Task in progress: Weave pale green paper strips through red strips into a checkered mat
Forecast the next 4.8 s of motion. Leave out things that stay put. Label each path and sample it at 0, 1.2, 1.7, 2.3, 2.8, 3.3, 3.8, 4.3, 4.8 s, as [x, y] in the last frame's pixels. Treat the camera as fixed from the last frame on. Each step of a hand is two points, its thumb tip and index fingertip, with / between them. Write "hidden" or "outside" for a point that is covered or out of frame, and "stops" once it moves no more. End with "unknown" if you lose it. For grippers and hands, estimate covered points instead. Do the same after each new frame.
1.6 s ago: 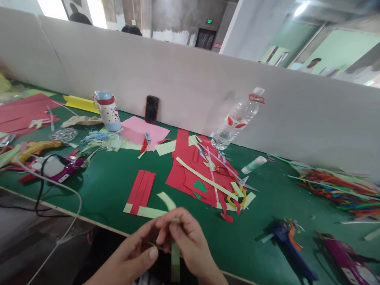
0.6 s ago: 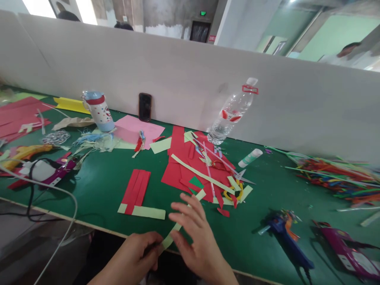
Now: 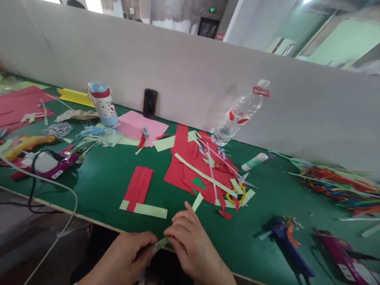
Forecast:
long pale green paper strip: [161, 243] [166, 199] [165, 200] [165, 199] [166, 179] [174, 168] [173, 163] stops
short pale green paper strip: [144, 209] [144, 209] [144, 208] [145, 207] [147, 207] [147, 207] [146, 205] [141, 199] [146, 209]
left hand: [156, 245]/[149, 262] [132, 224]/[141, 212] [134, 224]/[140, 211] [135, 217]/[140, 207] [139, 211]/[143, 203] [139, 208]/[144, 202] [132, 211]/[144, 202] [133, 206]/[139, 196] [135, 216]/[143, 211]
right hand: [170, 234]/[164, 238] [158, 216]/[158, 205] [161, 207]/[160, 208] [158, 216]/[161, 209] [169, 188]/[163, 180] [166, 161]/[165, 155] [150, 206]/[153, 202] [150, 209]/[146, 205] [156, 214]/[150, 208]

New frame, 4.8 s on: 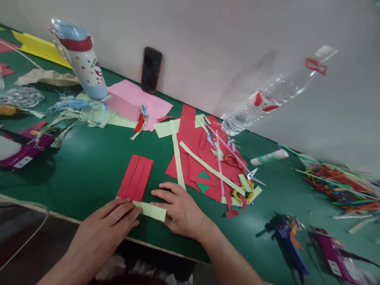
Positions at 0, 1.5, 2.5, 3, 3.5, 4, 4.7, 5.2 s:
red paper strip: [134, 179] [134, 179] [134, 179] [134, 179] [133, 182] [115, 178] [103, 190] [132, 185]
left hand: [132, 218]/[142, 210] [134, 203]/[139, 203] [143, 239]/[143, 212] [136, 231]/[144, 211] [137, 231]/[145, 212] [135, 228]/[144, 212] [135, 228]/[145, 216] [134, 232]/[143, 216]
right hand: [157, 214]/[150, 207] [156, 217]/[152, 219] [154, 218]/[150, 217] [135, 159]/[134, 152] [136, 160]/[133, 155] [131, 179]/[122, 183] [117, 209]/[119, 218] [153, 172]/[149, 170]

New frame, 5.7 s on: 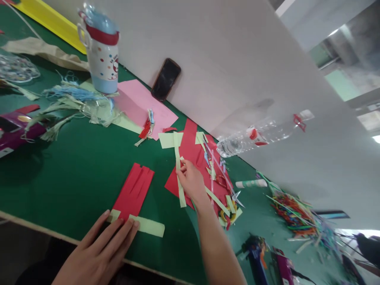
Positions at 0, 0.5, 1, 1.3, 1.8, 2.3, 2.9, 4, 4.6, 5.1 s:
long pale green paper strip: [178, 168] [177, 171] [189, 193] [181, 212] [177, 209] [174, 199] [176, 211] [175, 205] [167, 199] [166, 200]
left hand: [129, 255]/[139, 230] [132, 257]/[139, 224] [133, 257]/[141, 226] [156, 221]/[160, 187] [182, 197]/[179, 199] [178, 203]/[170, 207] [178, 223]/[178, 202] [172, 216]/[172, 211] [158, 214]/[164, 207] [159, 214]/[163, 207]
right hand: [179, 170]/[179, 162] [180, 171]/[178, 172] [192, 193]/[192, 189] [191, 222]/[191, 208] [191, 200]/[189, 189] [188, 179]/[188, 177] [188, 181]/[189, 168] [185, 183]/[186, 172] [180, 191]/[177, 190] [182, 184]/[181, 191]

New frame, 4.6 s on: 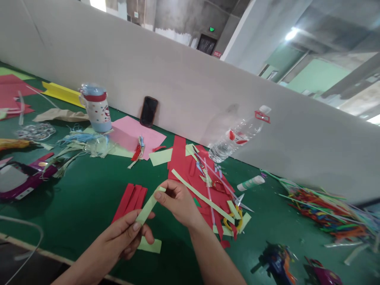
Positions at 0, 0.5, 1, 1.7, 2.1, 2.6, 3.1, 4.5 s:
long pale green paper strip: [149, 206] [148, 207] [149, 200] [147, 209] [147, 209] [146, 211] [145, 211] [144, 217]
left hand: [141, 220]/[151, 217] [142, 219]/[151, 217] [144, 214]/[149, 227] [141, 225]/[145, 221] [144, 225]/[147, 226] [144, 225]/[144, 237] [142, 226]/[141, 237] [136, 231]/[144, 234]

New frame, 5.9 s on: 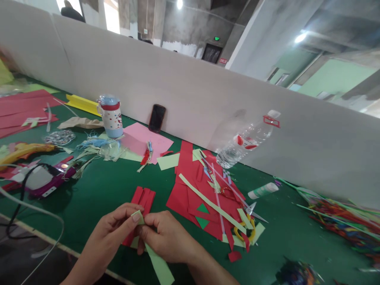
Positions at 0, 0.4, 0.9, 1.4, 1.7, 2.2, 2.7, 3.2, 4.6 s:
long pale green paper strip: [153, 253] [153, 256] [161, 223] [159, 223] [159, 222] [172, 230] [174, 249] [171, 222] [179, 220]
left hand: [139, 213]/[140, 225] [140, 210]/[143, 214] [163, 244]/[166, 247] [166, 246]/[165, 253] [164, 246]/[163, 255] [145, 271]/[154, 265] [129, 265]/[138, 244] [132, 271]/[137, 246] [123, 269]/[137, 250]
right hand: [141, 230]/[134, 249] [137, 226]/[135, 245] [154, 193]/[148, 204] [154, 194]/[147, 202] [155, 193]/[148, 200] [165, 212]/[157, 218] [168, 227]/[162, 234] [167, 206]/[163, 214] [174, 205]/[168, 205]

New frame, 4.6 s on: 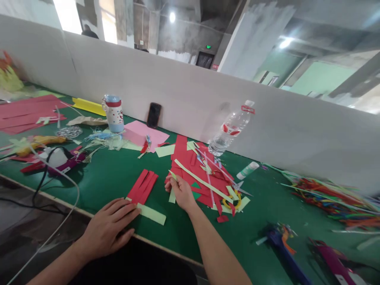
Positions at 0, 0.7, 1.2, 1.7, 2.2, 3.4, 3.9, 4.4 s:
long pale green paper strip: [174, 186] [144, 181] [143, 158] [166, 165] [169, 164] [154, 156] stops
red paper strip: [141, 189] [141, 189] [141, 189] [141, 189] [141, 189] [140, 187] [145, 197] [142, 216]
left hand: [130, 226]/[141, 211] [136, 175]/[142, 181] [137, 166]/[141, 171] [136, 179]/[141, 173] [131, 221]/[136, 209] [133, 203]/[133, 204] [133, 207]/[135, 203] [128, 203]/[135, 206]
right hand: [170, 177]/[166, 180] [157, 178]/[150, 174] [162, 168]/[162, 167] [164, 165]/[164, 169] [166, 163]/[167, 170] [144, 178]/[143, 180] [150, 182]/[149, 176] [166, 171]/[159, 171]

